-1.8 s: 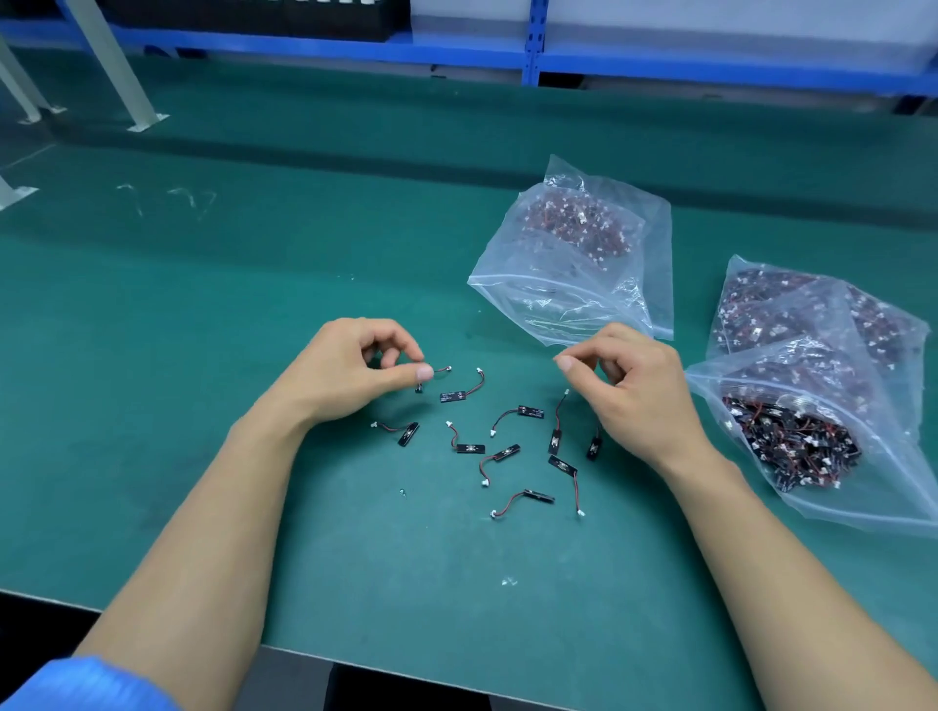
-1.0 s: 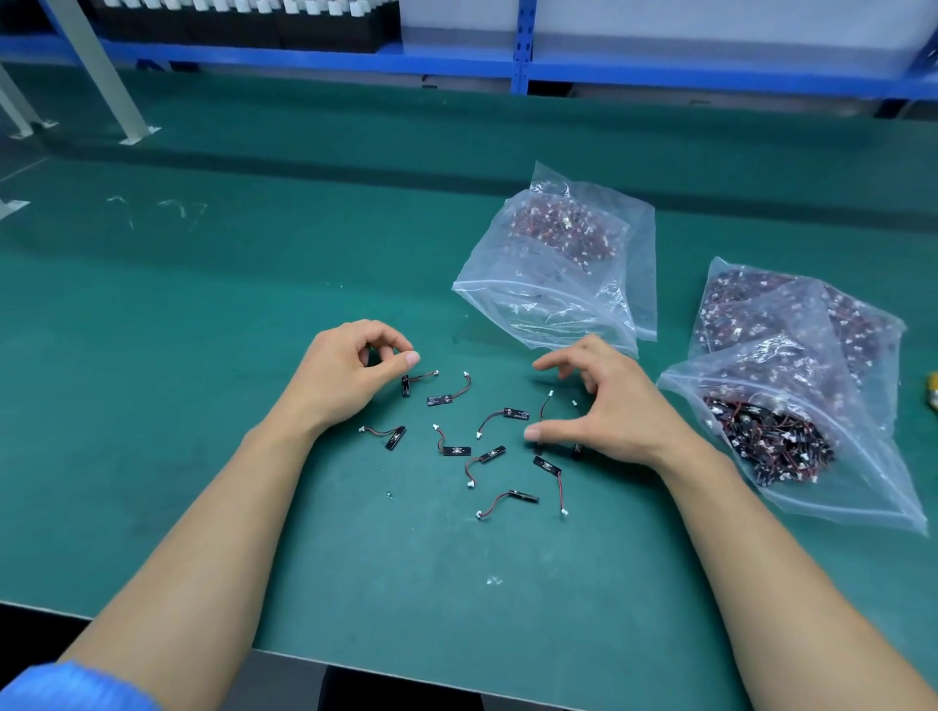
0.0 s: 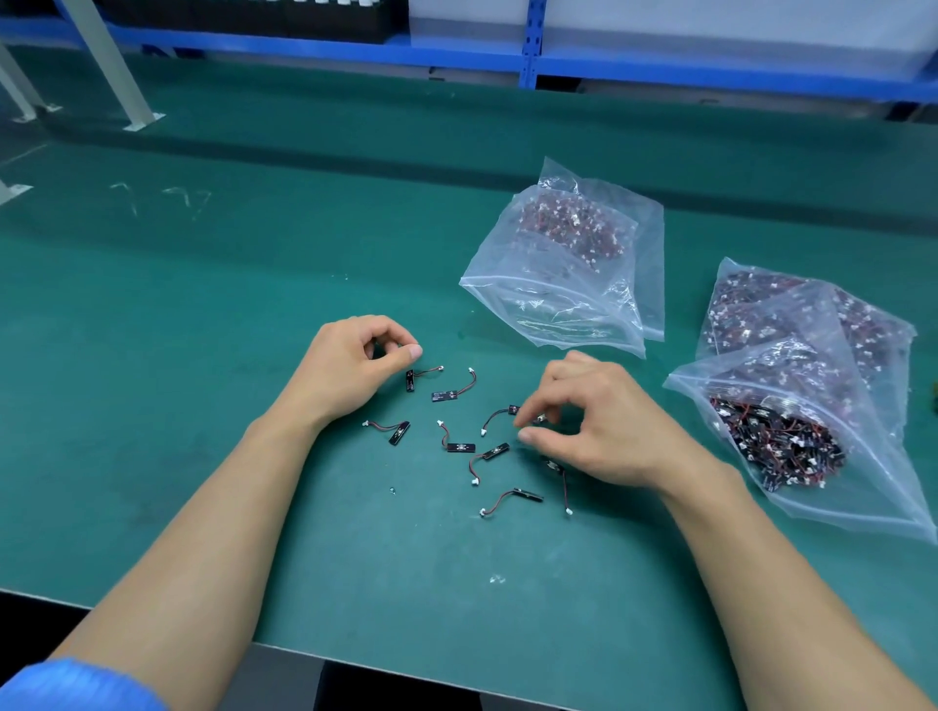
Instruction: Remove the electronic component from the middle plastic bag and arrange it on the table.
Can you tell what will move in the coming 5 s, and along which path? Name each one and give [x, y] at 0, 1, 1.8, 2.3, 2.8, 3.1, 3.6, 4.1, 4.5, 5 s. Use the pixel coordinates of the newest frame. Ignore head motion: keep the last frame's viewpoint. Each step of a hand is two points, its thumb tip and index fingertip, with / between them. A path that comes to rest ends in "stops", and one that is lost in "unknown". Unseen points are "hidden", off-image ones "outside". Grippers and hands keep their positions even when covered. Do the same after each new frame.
small black wired component: [555, 468] [579, 503] [576, 495] stops
small black wired component: [525, 494] [526, 494] [535, 476] stops
right hand: [518, 435]/[516, 432] [539, 495]/[548, 472] [583, 359]/[582, 368] [597, 353]/[596, 360] stops

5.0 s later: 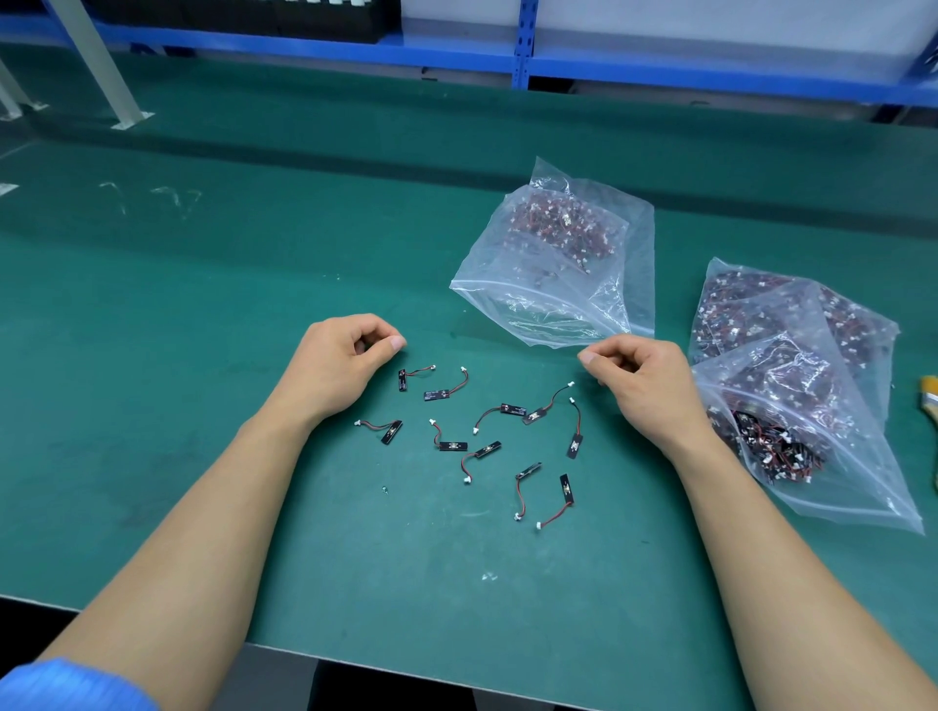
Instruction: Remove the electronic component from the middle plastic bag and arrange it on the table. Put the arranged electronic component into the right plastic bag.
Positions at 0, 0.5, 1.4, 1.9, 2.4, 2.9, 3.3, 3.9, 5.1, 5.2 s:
first bunch of wired components: [478, 431] [478, 431] [478, 431] [538, 445] [521, 427] [526, 419] [518, 396] [658, 418] hidden hidden
small black wired component: [390, 431] [390, 431] [390, 431] [390, 431] [390, 431] [390, 431] [390, 431] [390, 431] [504, 437] [513, 437]
left hand: [396, 340]/[399, 351] [395, 339]/[398, 351] [399, 332]/[402, 345] [608, 530]/[594, 390] [563, 430]/[558, 383] [563, 438]/[548, 415] [537, 402]/[532, 387] [687, 442]/[687, 425] [489, 430]/[512, 438] [497, 426]/[523, 439]
right hand: [583, 355]/[581, 363] [582, 355]/[580, 364] [582, 356]/[580, 364] [577, 354]/[579, 366] [580, 354]/[583, 368] [576, 367]/[576, 378] [597, 369]/[600, 379] [767, 396]/[730, 368] [731, 359]/[719, 359] [734, 361]/[717, 358]

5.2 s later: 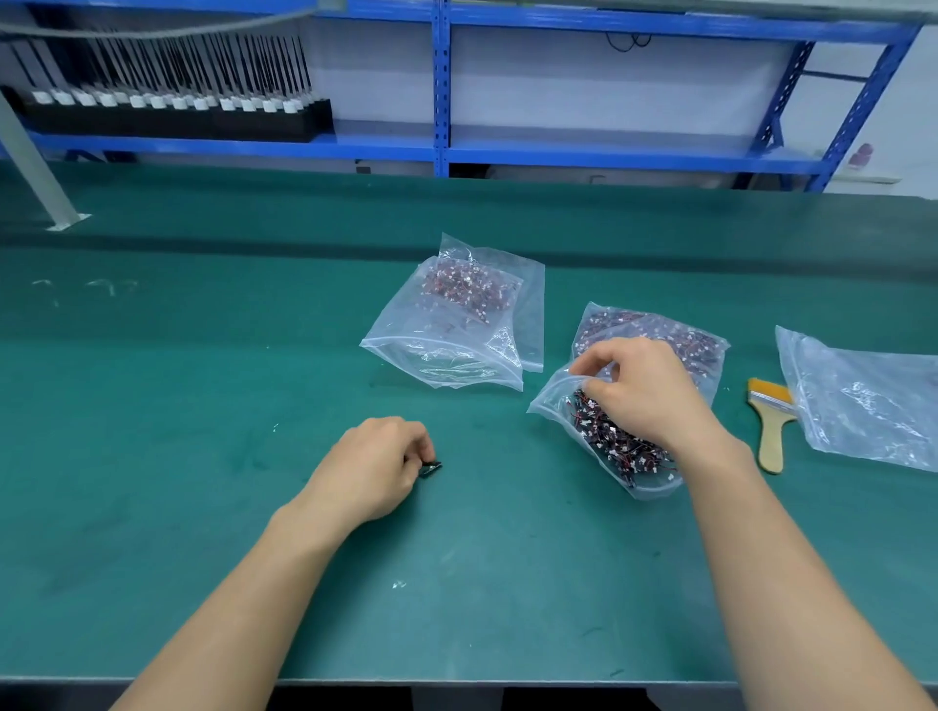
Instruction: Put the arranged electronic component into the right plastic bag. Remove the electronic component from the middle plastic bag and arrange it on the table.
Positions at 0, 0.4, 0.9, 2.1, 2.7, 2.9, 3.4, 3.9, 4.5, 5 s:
clear zip bag full of components: [633, 403] [640, 400] [644, 381] [651, 378] stops
left hand: [408, 456]/[430, 464] [602, 432]/[614, 423] [480, 401]/[500, 403] [435, 376]/[471, 347] [485, 345]/[471, 339] [477, 338]/[469, 337] [460, 340]/[458, 350] stops
right hand: [587, 379]/[572, 377] [601, 386]/[581, 380] [538, 426]/[562, 387] [504, 347]/[503, 345] stops

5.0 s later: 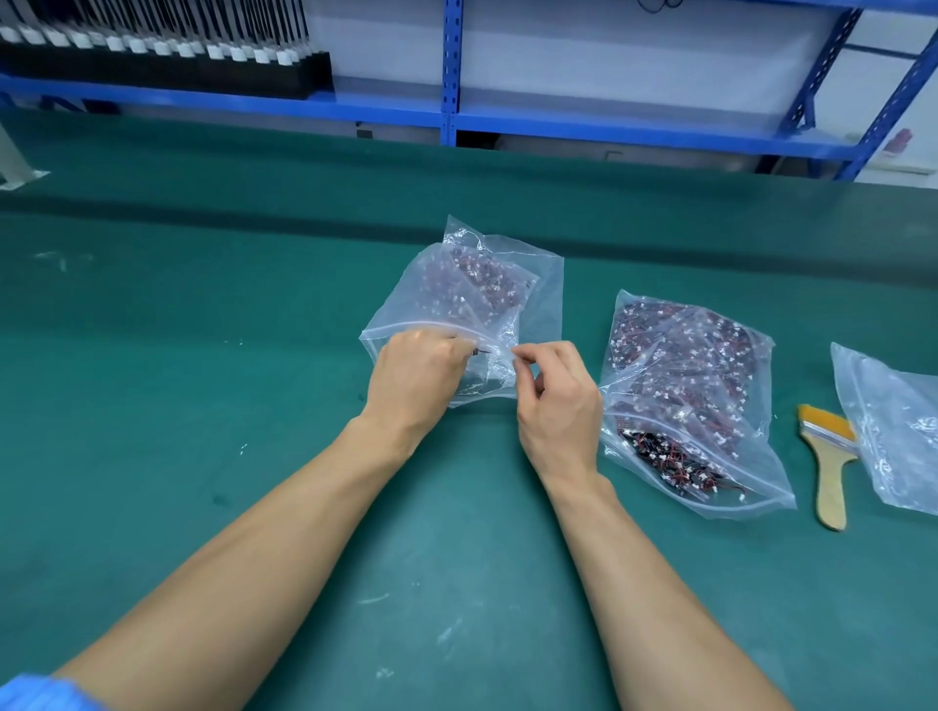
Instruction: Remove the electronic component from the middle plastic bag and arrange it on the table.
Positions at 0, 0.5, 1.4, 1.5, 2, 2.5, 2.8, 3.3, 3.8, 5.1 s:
second bunch of wired components: [466, 352] [448, 462] [448, 472] [448, 472] [448, 472] [448, 472] [442, 469] [459, 475] [489, 468] [500, 490]
small black wired component: hidden [459, 358] [447, 378] [446, 381] [438, 394] [389, 445] [389, 444] hidden hidden hidden
left hand: [457, 350]/[464, 356] [458, 477]/[472, 437] [448, 376]/[456, 377] [449, 371]/[458, 372] [444, 403]/[450, 392] [392, 426]/[394, 421] [390, 448]/[390, 442] [438, 476]/[434, 463] [425, 471]/[422, 471] [427, 482]/[434, 466]
right hand: [522, 362]/[517, 357] [522, 364]/[516, 361] [519, 365]/[513, 361] [518, 364]/[512, 360] [517, 368]/[512, 363] [483, 402]/[483, 414] [436, 463]/[436, 448] [480, 467]/[484, 468] [507, 462]/[513, 467] [459, 443]/[475, 459]

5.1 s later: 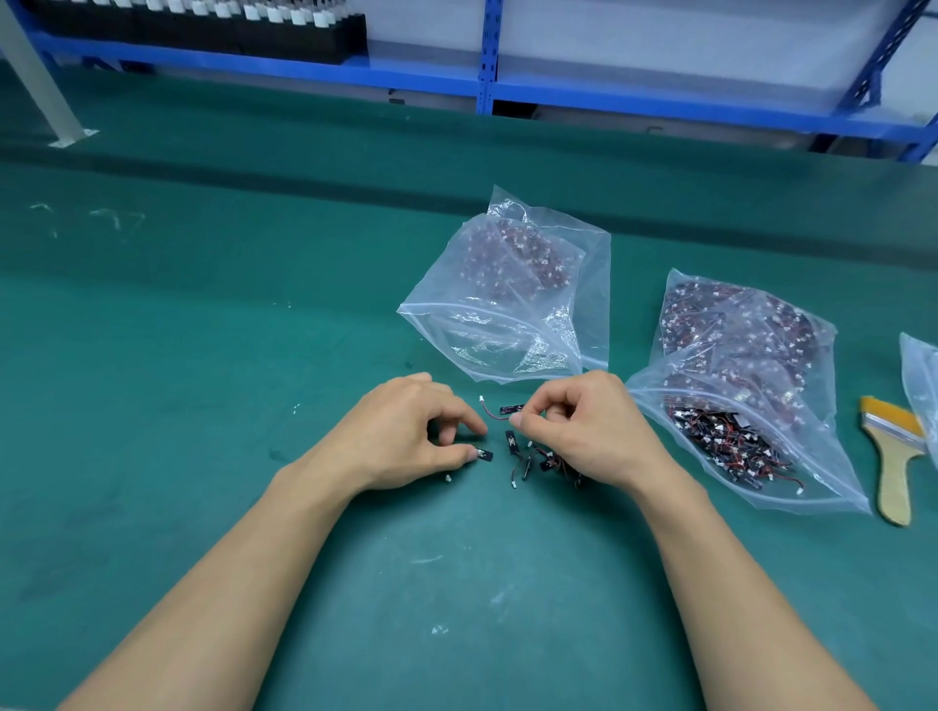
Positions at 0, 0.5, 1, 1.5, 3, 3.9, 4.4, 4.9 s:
small black wired component: hidden hidden [395, 404] hidden [373, 412] [373, 412] [382, 415] [391, 418]
small black wired component: [482, 454] [477, 455] [477, 455] [470, 443] hidden hidden [436, 439] [436, 439]
small black wired component: [510, 410] [507, 410] [506, 411] [505, 412] [464, 443] stops
left hand: [480, 451]/[487, 435] [469, 417]/[477, 411] [378, 403]/[389, 408] [494, 454]/[479, 436] [520, 454]/[529, 437] [512, 430]/[513, 391] [440, 366]/[439, 360] [395, 411]/[403, 386]
right hand: [512, 414]/[528, 431] [514, 405]/[536, 426] [511, 408]/[532, 435] [503, 409]/[525, 437] [574, 446]/[544, 444] [566, 443]/[540, 451] [572, 408]/[559, 409] [582, 398]/[571, 404]

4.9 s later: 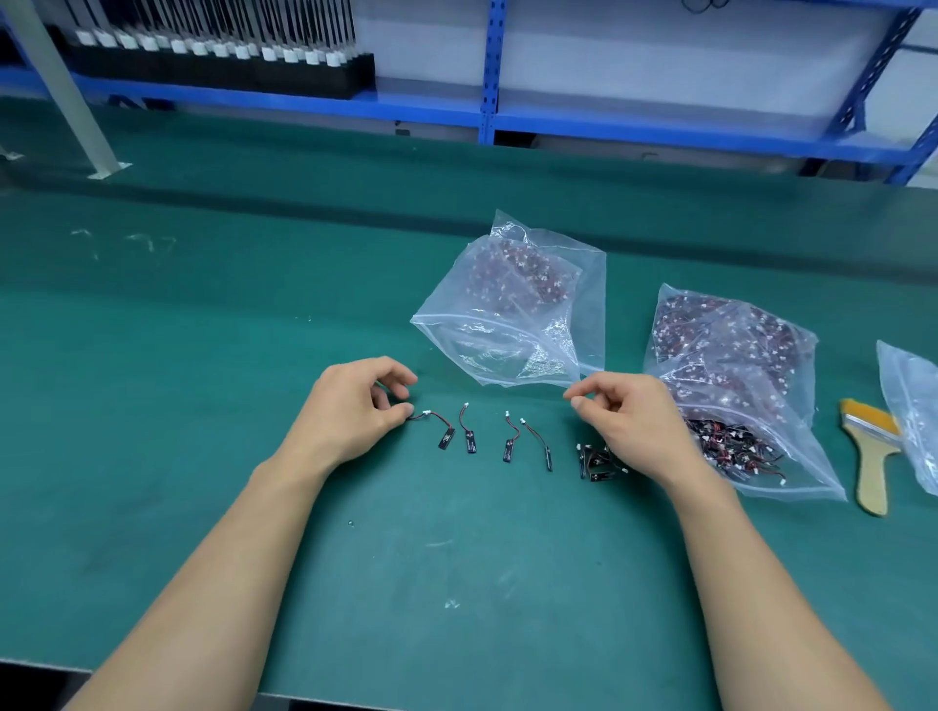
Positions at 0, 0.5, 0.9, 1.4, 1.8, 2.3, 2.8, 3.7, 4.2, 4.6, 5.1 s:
second bunch of wired components: [598, 462] [598, 462] [600, 465] [543, 448] [453, 452] [450, 460] [455, 471] [479, 461] [473, 452] hidden hidden
small black wired component: hidden hidden hidden hidden hidden [445, 457] [393, 478] [418, 489] stops
small black wired component: hidden hidden hidden hidden hidden hidden hidden [435, 464] [452, 473] [465, 481] [482, 491]
small black wired component: hidden hidden hidden hidden hidden hidden hidden hidden [471, 469] [469, 495] [518, 530]
small black wired component: hidden hidden hidden hidden hidden hidden hidden hidden hidden [502, 425] [542, 449]
left hand: [406, 413]/[414, 390] [399, 383]/[405, 384] [404, 378]/[411, 381] [430, 390]/[437, 387] [455, 418]/[457, 412] [425, 423]/[425, 419] [412, 455]/[411, 439] [429, 464]/[424, 474] [483, 481]/[473, 472] [470, 483]/[476, 480] [435, 425]/[459, 424]
right hand: [578, 400]/[569, 405] [588, 435]/[584, 421] [586, 471]/[586, 469] [534, 432]/[540, 431] [457, 435]/[454, 426] [467, 451]/[469, 444] [466, 456]/[471, 449] [492, 446]/[498, 436] [486, 444]/[495, 436] [505, 429]/[513, 419] [539, 419]/[536, 428]

